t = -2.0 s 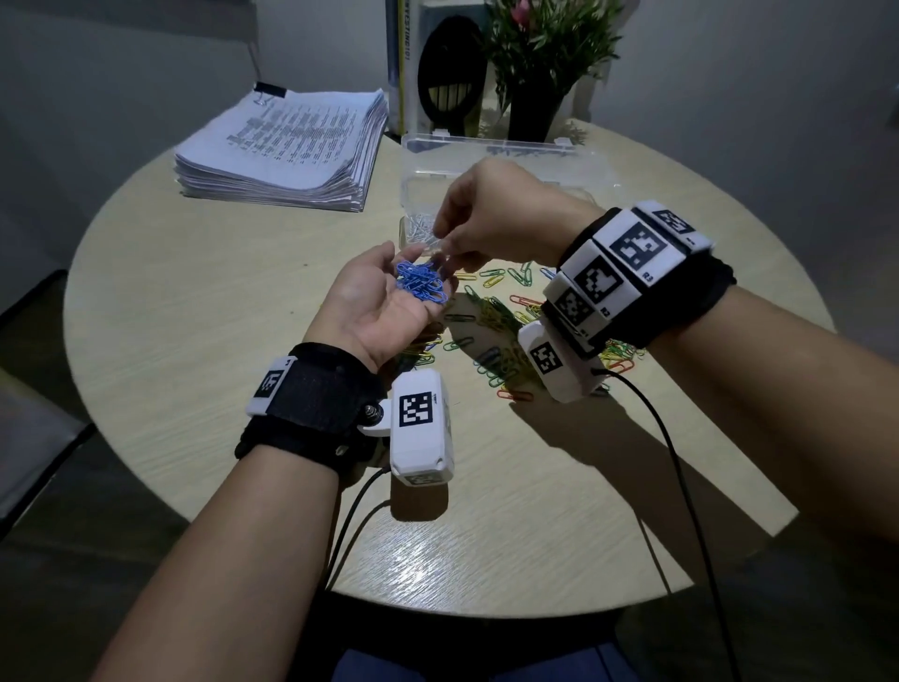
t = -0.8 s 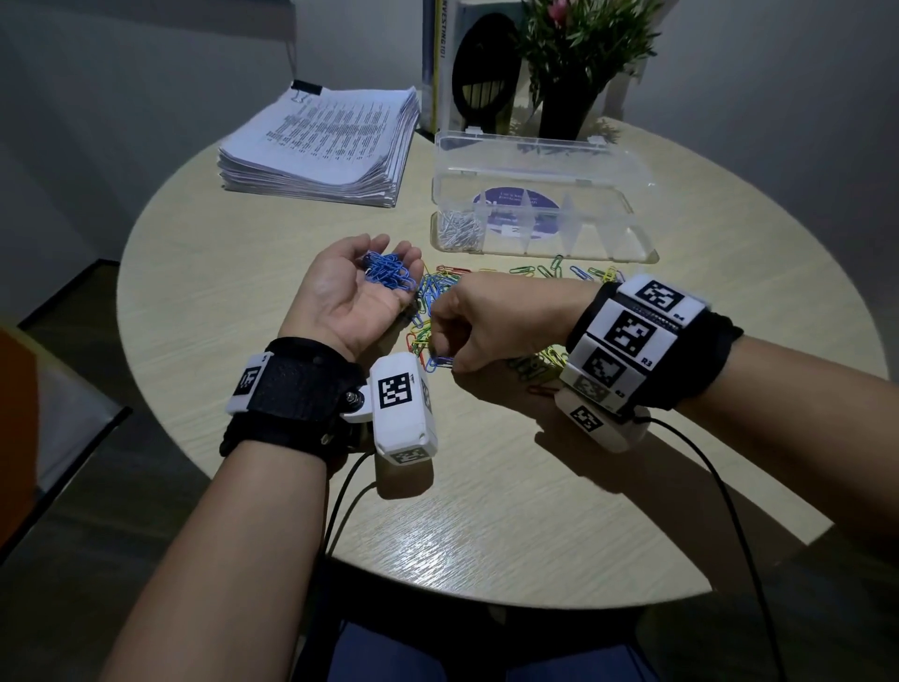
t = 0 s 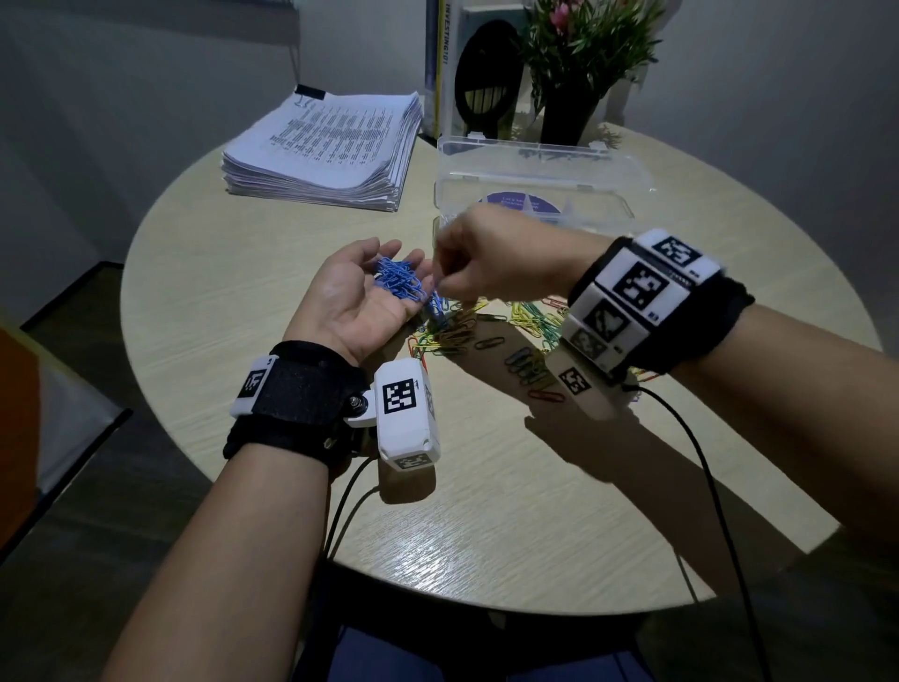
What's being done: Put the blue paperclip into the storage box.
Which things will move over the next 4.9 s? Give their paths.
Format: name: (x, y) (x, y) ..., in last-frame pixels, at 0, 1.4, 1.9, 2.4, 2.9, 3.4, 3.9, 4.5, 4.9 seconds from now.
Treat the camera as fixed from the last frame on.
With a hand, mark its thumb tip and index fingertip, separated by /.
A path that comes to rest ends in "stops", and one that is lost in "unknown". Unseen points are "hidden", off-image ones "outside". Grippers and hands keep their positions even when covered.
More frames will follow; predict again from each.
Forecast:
bunch of blue paperclips: (399, 278) (378, 274) (364, 274) (368, 274) (372, 273) (365, 272) (367, 272) (369, 273) (378, 277)
blue paperclip: hidden hidden hidden hidden hidden hidden (447, 288) (438, 288) (418, 239)
left hand: (386, 242)/(407, 244) (361, 245)/(390, 242) (343, 245)/(372, 240) (349, 244)/(379, 240) (351, 242)/(387, 237) (353, 251)/(367, 235) (356, 251)/(369, 236) (360, 250)/(374, 237) (362, 249)/(387, 242)
right hand: (441, 284)/(443, 286) (449, 278)/(439, 281) (437, 297)/(447, 288) (447, 297)/(449, 294) (393, 242)/(381, 242) (423, 298)/(449, 282) (460, 293)/(463, 278) (448, 287)/(451, 280) (424, 243)/(428, 253)

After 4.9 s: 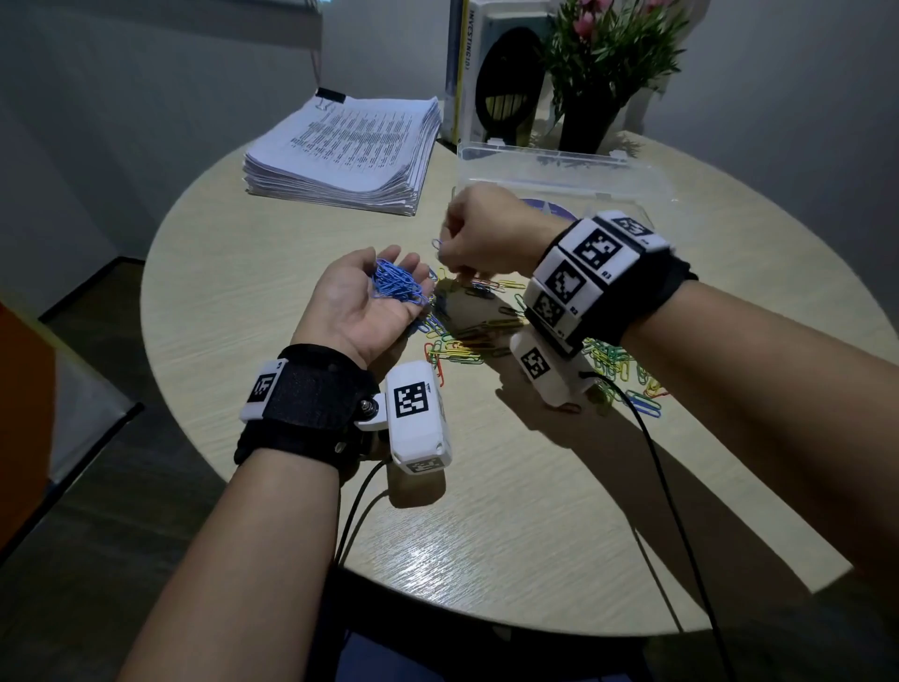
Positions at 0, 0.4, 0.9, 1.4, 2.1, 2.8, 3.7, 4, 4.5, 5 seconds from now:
bunch of blue paperclips: (396, 281) (393, 278) (360, 269) (374, 274) (376, 276) (364, 274) (367, 276) stops
blue paperclip: (437, 245) (411, 253) hidden hidden hidden hidden hidden hidden hidden hidden
left hand: (380, 253)/(406, 247) (372, 249)/(402, 241) (342, 247)/(364, 235) (356, 249)/(380, 240) (355, 251)/(382, 242) (344, 251)/(370, 240) (347, 250)/(374, 241) stops
right hand: (443, 249)/(446, 258) (418, 241)/(412, 243) (438, 301)/(459, 287) (456, 290)/(463, 290) (435, 299)/(464, 286) (432, 275)/(426, 278) (403, 262)/(417, 273) (371, 251)/(377, 254) (428, 321)/(451, 299) (456, 268)/(455, 262)

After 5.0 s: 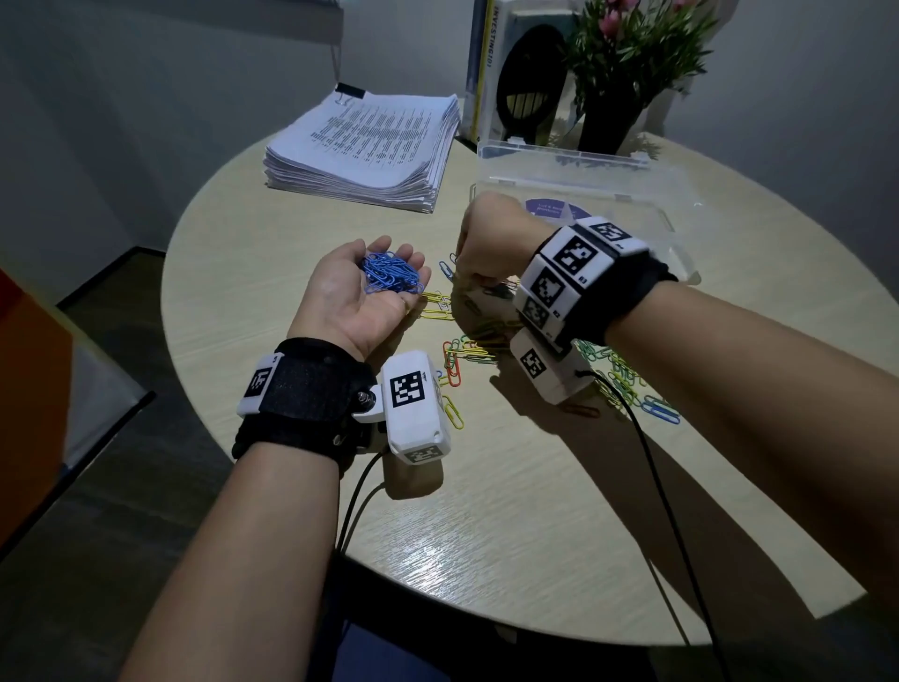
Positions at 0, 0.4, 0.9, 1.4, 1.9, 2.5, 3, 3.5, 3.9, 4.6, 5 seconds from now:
bunch of blue paperclips: (391, 273) (391, 272) (388, 274) (390, 271) (368, 265) (336, 260) (329, 261) (385, 286) (362, 314) (393, 316) (449, 321)
blue paperclip: (447, 270) (426, 254) (396, 231) hidden hidden hidden hidden hidden hidden hidden hidden
blue paperclip: hidden hidden hidden hidden hidden (394, 277) (381, 273) (364, 269) hidden hidden hidden
left hand: (369, 248)/(399, 240) (370, 246)/(400, 239) (370, 245)/(395, 239) (374, 249)/(400, 237) (351, 242)/(374, 230) (315, 238)/(338, 224) (307, 238)/(331, 226) (379, 260)/(393, 250) (345, 290)/(370, 274) (375, 289)/(404, 279) (432, 292)/(461, 285)
right hand: (475, 267)/(473, 260) (440, 249)/(459, 247) (397, 242)/(405, 247) (505, 256)/(503, 255) (502, 275)/(498, 266) (406, 245)/(406, 239) (392, 272)/(395, 263) (378, 264)/(375, 255) (431, 340)/(427, 335) (531, 300)/(500, 306) (546, 334)/(525, 332)

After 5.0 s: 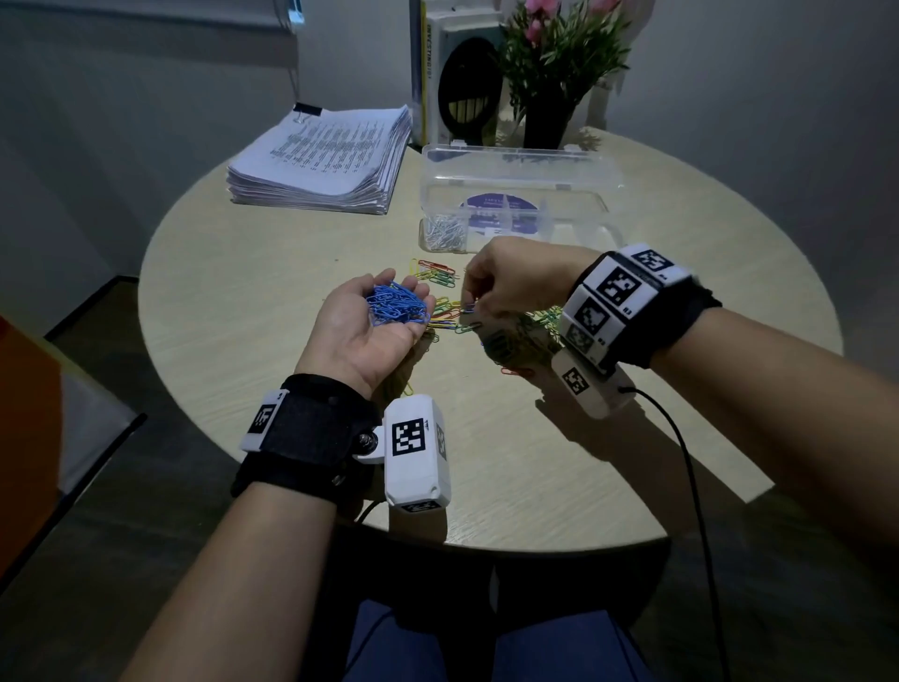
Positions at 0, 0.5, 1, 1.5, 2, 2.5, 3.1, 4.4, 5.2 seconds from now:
bunch of blue paperclips: (396, 304) (387, 303) (380, 303) (427, 308) (437, 316) (443, 309) (454, 310) (523, 328) (531, 303)
blue paperclip: hidden (449, 328) (439, 327) (413, 283) hidden hidden hidden hidden hidden
left hand: (380, 280)/(402, 271) (370, 279)/(393, 269) (361, 279)/(384, 268) (412, 281)/(439, 271) (420, 292)/(444, 282) (426, 285)/(453, 277) (435, 284)/(463, 274) (509, 298)/(536, 295) (518, 280)/(545, 272)
right hand: (484, 308)/(465, 309) (474, 296)/(443, 303) (447, 321)/(454, 318) (412, 278)/(425, 279) (501, 325)/(495, 323) (496, 332)/(494, 327) (519, 318)/(511, 318) (578, 319)/(562, 312) (602, 267)/(619, 265)

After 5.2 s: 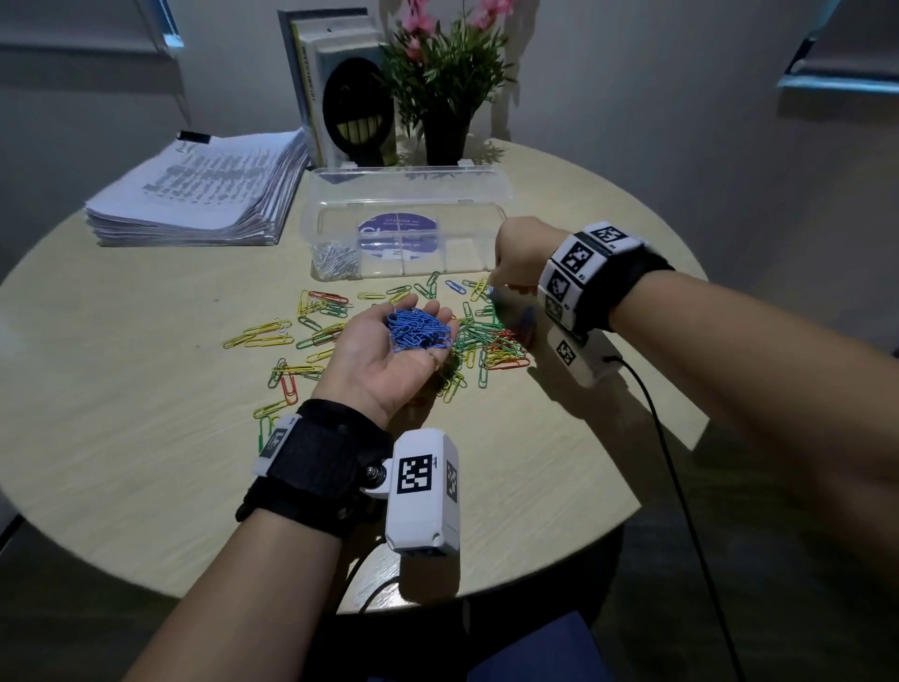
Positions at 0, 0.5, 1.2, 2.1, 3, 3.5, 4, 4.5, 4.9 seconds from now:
linked blue paperclips: hidden hidden (526, 317) (491, 270) (457, 244) (434, 232) (435, 218) (453, 257) (470, 268)
dark paperclip: hidden hidden hidden hidden (438, 281) (431, 280) (425, 263) (434, 273) hidden
left hand: (403, 306)/(426, 296) (414, 296)/(437, 286) (414, 296)/(440, 288) (413, 295)/(439, 289) (419, 290)/(436, 286) (414, 280)/(430, 295) (419, 271)/(442, 279) (426, 276)/(435, 285) (436, 287)/(446, 288)
right hand: (494, 282)/(511, 279) (513, 287)/(519, 281) (537, 316)/(527, 310) (499, 252)/(489, 259) (477, 230)/(463, 239) (455, 221)/(439, 223) (458, 210)/(443, 208) (471, 246)/(466, 250) (488, 259)/(479, 268)

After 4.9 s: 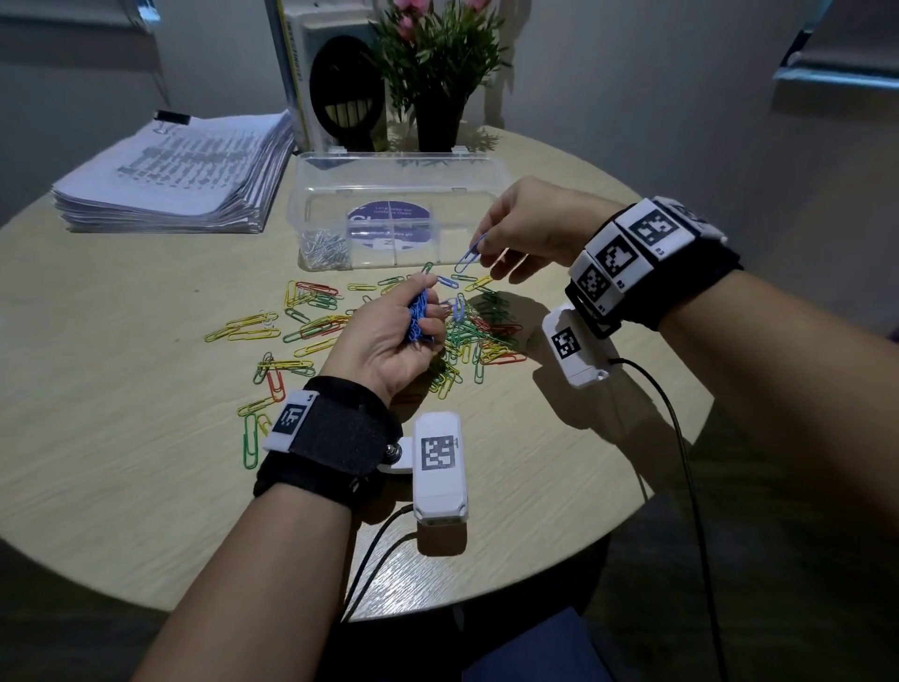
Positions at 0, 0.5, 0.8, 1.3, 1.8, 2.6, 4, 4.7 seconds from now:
bunch of blue paperclips: (417, 316) (412, 312) (401, 313) (399, 314) (412, 323) (409, 318) (410, 319) (401, 311)
linked blue paperclips: (466, 259) (420, 282) hidden hidden hidden hidden hidden hidden
tangled blue paperclips: hidden hidden (449, 314) (452, 294) (447, 257) (444, 273) (409, 273) hidden
red paperclip: hidden hidden hidden (437, 315) (435, 275) (427, 269) hidden hidden
left hand: (430, 278)/(441, 280) (389, 277)/(422, 275) (393, 279)/(405, 279) (384, 264)/(403, 282) (428, 274)/(439, 280) (420, 270)/(423, 277) (390, 275)/(423, 276) (381, 272)/(402, 281)
right hand: (484, 249)/(475, 258) (424, 272)/(411, 263) (457, 280)/(462, 281) (466, 290)/(475, 297) (458, 261)/(432, 245) (454, 263)/(441, 263) (412, 251)/(406, 258) (448, 277)/(453, 266)

